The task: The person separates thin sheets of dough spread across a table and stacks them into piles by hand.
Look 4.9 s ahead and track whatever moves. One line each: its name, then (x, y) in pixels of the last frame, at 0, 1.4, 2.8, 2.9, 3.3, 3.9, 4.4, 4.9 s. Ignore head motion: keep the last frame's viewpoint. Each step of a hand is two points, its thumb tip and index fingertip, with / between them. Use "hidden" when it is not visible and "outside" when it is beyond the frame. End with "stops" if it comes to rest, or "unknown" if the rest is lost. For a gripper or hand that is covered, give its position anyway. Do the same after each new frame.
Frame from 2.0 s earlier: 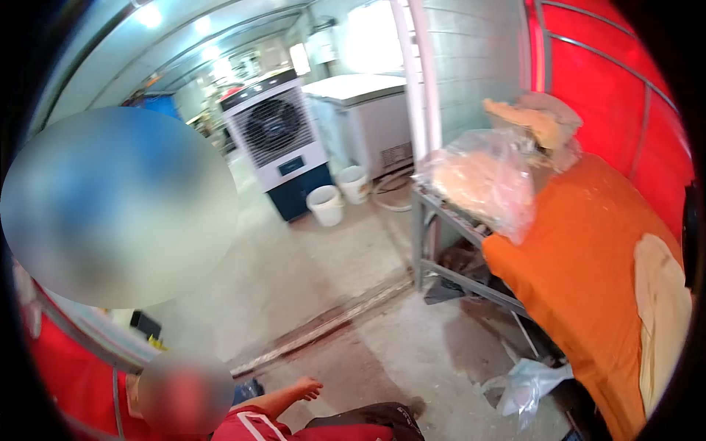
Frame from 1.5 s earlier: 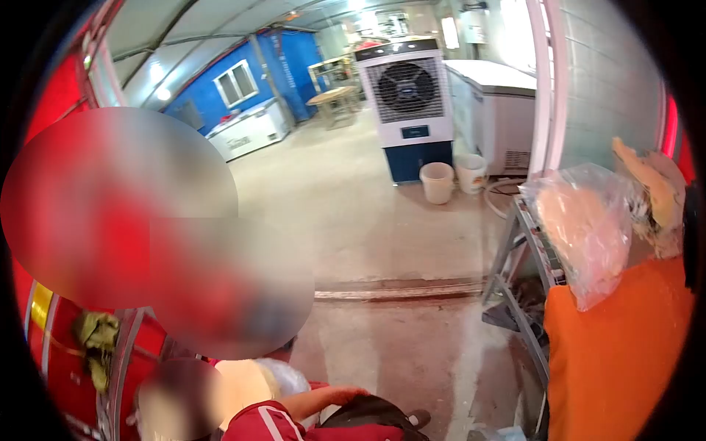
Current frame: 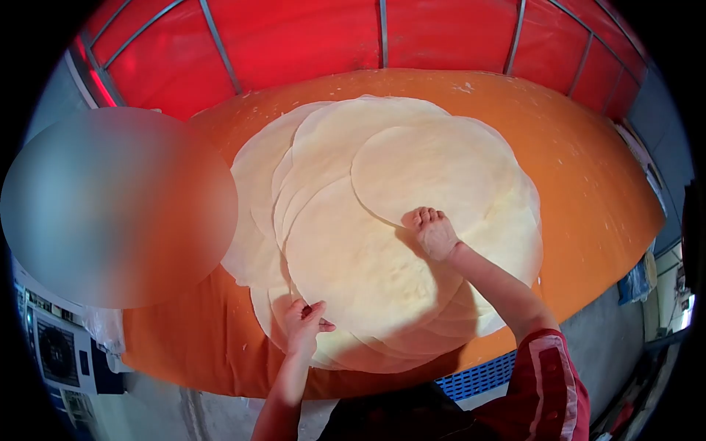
stack of round dough sheets: (424, 176) (375, 233) (364, 135) (365, 134) (450, 96) (466, 150) (481, 198) (479, 225)
left hand: (321, 303)/(319, 302) (325, 306)/(328, 293) (358, 194)/(352, 182) (361, 194)/(356, 184) (441, 210)/(439, 200) (464, 196)/(453, 176) (414, 267)/(421, 267) (438, 293)/(435, 281)
right hand: (419, 226)/(419, 216) (387, 294)/(385, 290) (379, 180)/(371, 165) (379, 170)/(370, 159) (477, 109)/(465, 100) (470, 198)/(467, 178) (500, 241)/(485, 227) (506, 265)/(500, 257)

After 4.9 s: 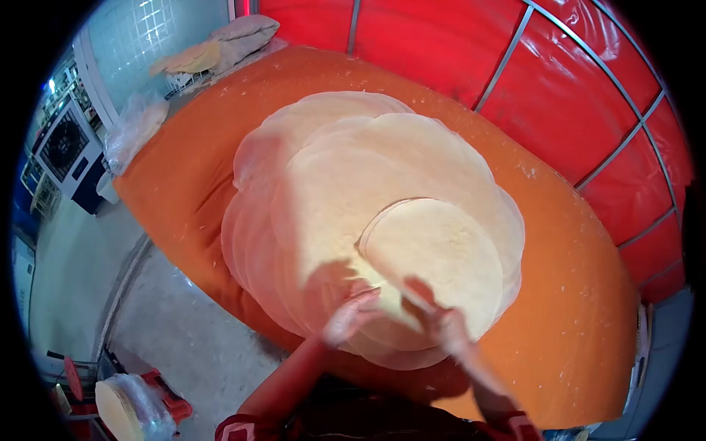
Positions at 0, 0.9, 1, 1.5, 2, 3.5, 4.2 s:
stack of round dough sheets: (432, 268) (347, 207) (356, 201) (435, 73) (410, 151) (488, 196) (412, 253)
left hand: (355, 290)/(362, 281) (303, 237)/(307, 234) (307, 229)/(312, 224) (358, 193)/(358, 188) (369, 188)/(372, 179) (376, 244)/(370, 225) (341, 305)/(346, 288)
right hand: (430, 317)/(432, 308) (335, 254)/(334, 237) (347, 245)/(351, 235) (459, 90)/(454, 88) (392, 189)/(397, 174) (494, 224)/(490, 209) (396, 309)/(394, 305)

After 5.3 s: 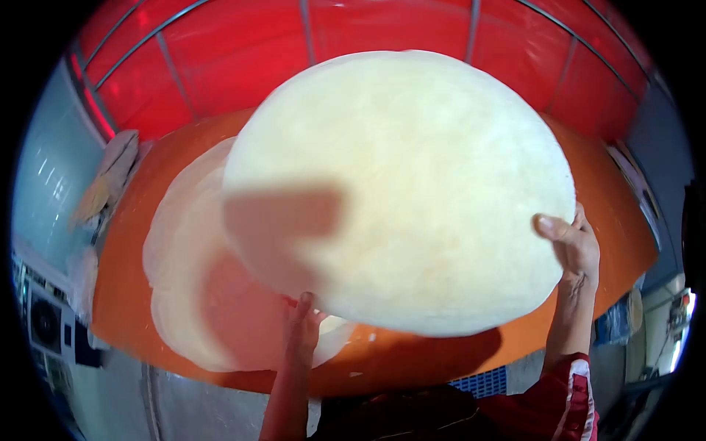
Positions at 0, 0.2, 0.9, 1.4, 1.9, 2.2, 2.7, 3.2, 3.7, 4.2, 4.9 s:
stack of round dough sheets: (399, 190) (487, 253) (491, 277) (494, 269) (497, 275) (497, 271) (500, 273) stops
left hand: (308, 295)/(303, 275) (421, 276)/(414, 264) (436, 294)/(436, 287) (439, 273)/(433, 265) (438, 276)/(437, 278) (443, 257)/(432, 252) (433, 262)/(428, 248) (439, 265)/(431, 248) stops
right hand: (536, 229)/(523, 204) (553, 267)/(547, 260) (546, 292)/(542, 286) (547, 281)/(546, 277) (547, 287)/(544, 282) (547, 266)/(541, 269) (555, 280)/(548, 277) (555, 284)/(557, 277) (551, 293)/(553, 288) (544, 283)/(552, 285) (544, 288)/(550, 282)

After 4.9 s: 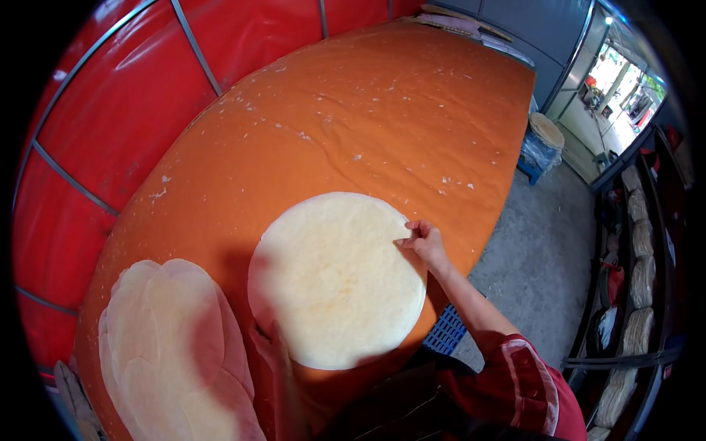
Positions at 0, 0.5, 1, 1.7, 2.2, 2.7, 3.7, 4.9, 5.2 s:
stack of round dough sheets: (338, 280) (338, 280) (337, 280) (325, 280) (328, 283) (349, 291) (341, 281) (338, 280) (342, 272)
left hand: (274, 322)/(255, 318) (273, 322)/(255, 318) (272, 323)/(260, 319) (279, 343)/(267, 325) (270, 330)/(259, 316) (269, 319)/(275, 306) (286, 323)/(271, 317) (274, 318)/(267, 321) (287, 321)/(283, 318)
right hand: (403, 243)/(407, 229) (402, 236)/(404, 225) (409, 228)/(413, 225) (391, 221)/(403, 205) (400, 229)/(395, 219) (414, 222)/(409, 218) (416, 252)/(414, 234) (413, 226)/(401, 223) (422, 231)/(413, 226)

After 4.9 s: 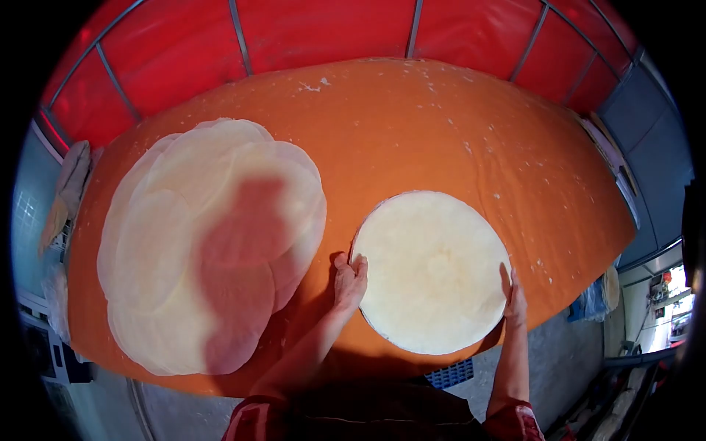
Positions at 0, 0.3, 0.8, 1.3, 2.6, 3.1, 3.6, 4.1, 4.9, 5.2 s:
stack of round dough sheets: (431, 271) (437, 268) (435, 263) (412, 252) stops
stack of round dough sheets: hidden hidden hidden hidden (191, 166) (164, 174) (162, 182) (173, 156) (212, 201) (160, 231)
left hand: (363, 260)/(348, 258) (371, 271)/(364, 265) (369, 271)/(359, 257) (299, 311)/(292, 298) (162, 237)/(161, 236) (169, 221)/(170, 225) (161, 217)/(162, 217) (196, 248)/(192, 245) (184, 280)/(176, 266) (155, 328)/(158, 328)
right hand: (512, 275)/(500, 267) (511, 283)/(504, 275) (500, 288)/(501, 281) (425, 234)/(421, 224) (192, 134)/(192, 134) (177, 195)/(171, 187) (170, 221)/(165, 204) (192, 169)/(184, 163) (225, 228)/(226, 220) (183, 272)/(172, 261)

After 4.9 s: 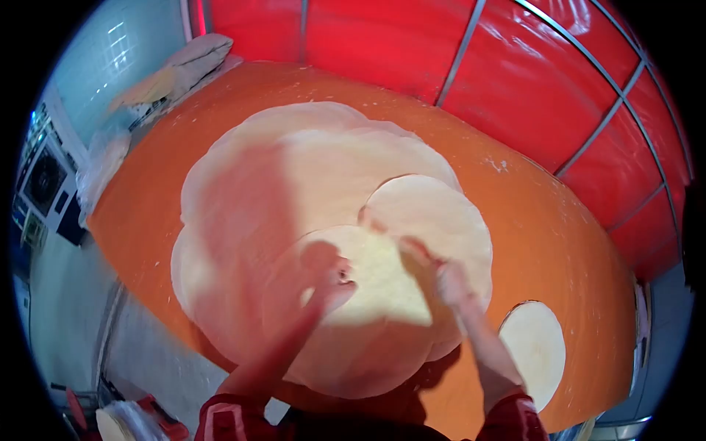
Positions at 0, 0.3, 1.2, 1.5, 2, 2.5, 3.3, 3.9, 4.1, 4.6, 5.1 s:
stack of round dough sheets: (428, 234) (395, 241) (356, 276) (379, 109) (290, 199) (333, 101) (389, 175) (388, 160) (381, 197) (381, 240) (390, 254)
left hand: (346, 286)/(342, 266) (270, 315)/(264, 311) (271, 326)/(287, 324) (255, 272)/(255, 270) (257, 247)/(261, 250) (272, 251)/(277, 249) (368, 228)/(364, 217) (328, 273)/(322, 248) (219, 312)/(207, 287) (53, 359)/(49, 359) (343, 348)/(343, 338)
right hand: (432, 269)/(430, 260) (405, 302)/(390, 280) (394, 280)/(399, 267) (418, 93)/(410, 87) (284, 252)/(284, 235) (377, 82)/(380, 86) (393, 227)/(390, 208) (412, 190)/(405, 181) (402, 239)/(400, 232) (401, 266)/(398, 257) (412, 280)/(406, 271)

